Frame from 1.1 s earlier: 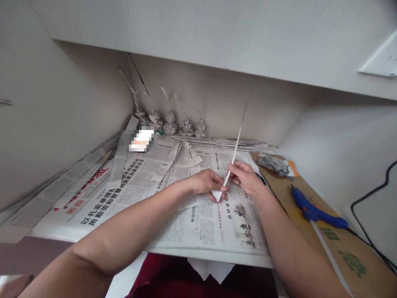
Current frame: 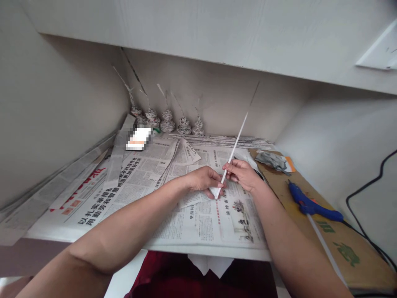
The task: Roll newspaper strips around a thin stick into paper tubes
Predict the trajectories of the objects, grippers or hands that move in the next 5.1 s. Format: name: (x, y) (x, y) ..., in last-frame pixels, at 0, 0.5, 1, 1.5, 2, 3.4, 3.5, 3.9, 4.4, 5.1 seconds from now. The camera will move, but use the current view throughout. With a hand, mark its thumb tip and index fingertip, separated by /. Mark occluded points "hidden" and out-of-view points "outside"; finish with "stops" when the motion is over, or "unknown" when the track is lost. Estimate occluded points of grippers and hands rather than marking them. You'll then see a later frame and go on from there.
rolled newspaper tube: (237, 141) (236, 141) (237, 136) (233, 138) (237, 137) (225, 135) (222, 137) (238, 154) (264, 227) (288, 281)
left hand: (230, 188)/(227, 190) (230, 185)/(227, 189) (230, 188)/(226, 191) (228, 188)/(225, 190) (229, 188)/(226, 191) (202, 177)/(205, 164) (196, 181)/(202, 164) (167, 192)/(182, 179) (144, 178)/(151, 170) (179, 187)/(181, 191)
right hand: (225, 165)/(225, 169) (226, 166)/(221, 168) (226, 165)/(225, 168) (227, 163)/(225, 166) (225, 165)/(223, 168) (209, 169)/(206, 163) (199, 175)/(193, 168) (175, 188)/(174, 190) (165, 207)/(157, 204) (185, 204)/(177, 192)

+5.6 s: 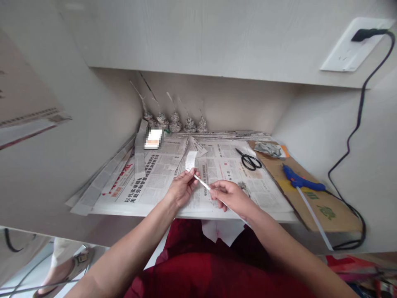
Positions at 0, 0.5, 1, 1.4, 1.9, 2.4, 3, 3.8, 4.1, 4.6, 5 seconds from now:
rolled newspaper tube: (242, 219) (237, 214) (253, 206) (248, 209) (245, 210) (246, 217) (246, 213) (247, 215) (245, 217) (245, 214) (239, 216)
left hand: (195, 171)/(196, 170) (195, 168)/(196, 168) (193, 165)/(196, 166) (196, 155)/(199, 158) (196, 156)/(199, 159) (195, 157)/(198, 160) stops
right hand: (212, 191)/(210, 191) (230, 199)/(226, 193) (246, 205)/(244, 205) (256, 210)/(250, 222) (258, 221)/(255, 238) (258, 227)/(257, 246) (259, 229)/(258, 242) (259, 227)/(260, 243) (258, 226)/(262, 247) (252, 222)/(255, 237) (251, 224)/(253, 243)

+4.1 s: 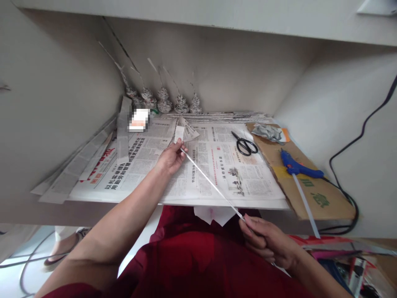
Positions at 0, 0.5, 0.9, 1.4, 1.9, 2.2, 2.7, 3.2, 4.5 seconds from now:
rolled newspaper tube: (232, 206) (233, 203) (226, 205) (242, 199) (237, 202) (234, 200) (230, 196) (224, 200) (224, 201)
right hand: (245, 215)/(247, 235) (240, 211)/(241, 225) (238, 212)/(238, 232) (259, 217)/(255, 218) (252, 213)/(241, 224) (244, 214)/(249, 227) (237, 208)/(239, 211) (233, 211)/(234, 224) (231, 206)/(237, 221)

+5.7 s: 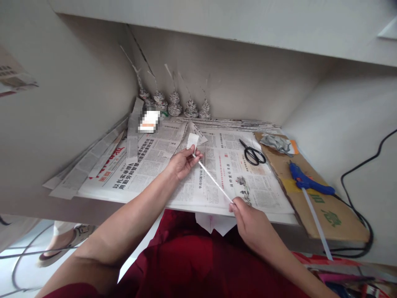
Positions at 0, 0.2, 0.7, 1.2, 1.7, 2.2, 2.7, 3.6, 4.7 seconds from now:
right hand: (232, 207)/(233, 213) (233, 206)/(233, 220) (229, 200)/(227, 212) (225, 209)/(230, 213) (228, 206)/(228, 218) (226, 201)/(227, 214) (226, 201)/(227, 214) (220, 192)/(223, 200) (217, 189)/(221, 195)

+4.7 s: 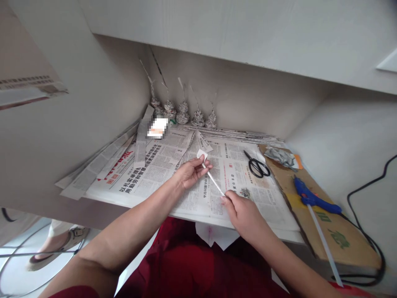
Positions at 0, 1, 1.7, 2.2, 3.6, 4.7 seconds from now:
left hand: (204, 157)/(205, 159) (206, 159)/(207, 160) (206, 159)/(208, 160) (206, 158)/(207, 160) (207, 160)/(208, 161) (210, 163)/(212, 162)
right hand: (224, 200)/(226, 206) (222, 194)/(220, 203) (222, 192)/(222, 202) (221, 185)/(219, 197) (217, 182)/(213, 192) (218, 179)/(221, 189)

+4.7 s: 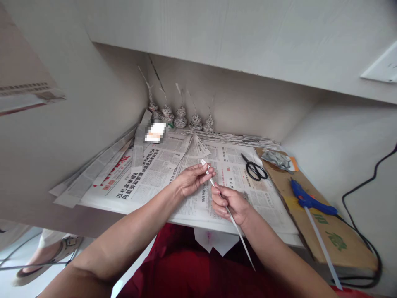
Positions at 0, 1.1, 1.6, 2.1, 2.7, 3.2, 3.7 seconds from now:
blue hot glue gun: (306, 199) (308, 199) (307, 201) (296, 192) (254, 193) (235, 196) (235, 196)
left hand: (207, 167)/(209, 166) (208, 170)/(212, 168) (210, 173)/(213, 168) (212, 174)/(215, 168) (216, 178)/(218, 169) stops
right hand: (215, 183)/(218, 193) (311, 209)/(312, 206) (327, 215)/(319, 201) (282, 201)/(288, 202) (248, 209)/(245, 210) (234, 209)/(231, 199) (233, 210)/(233, 207)

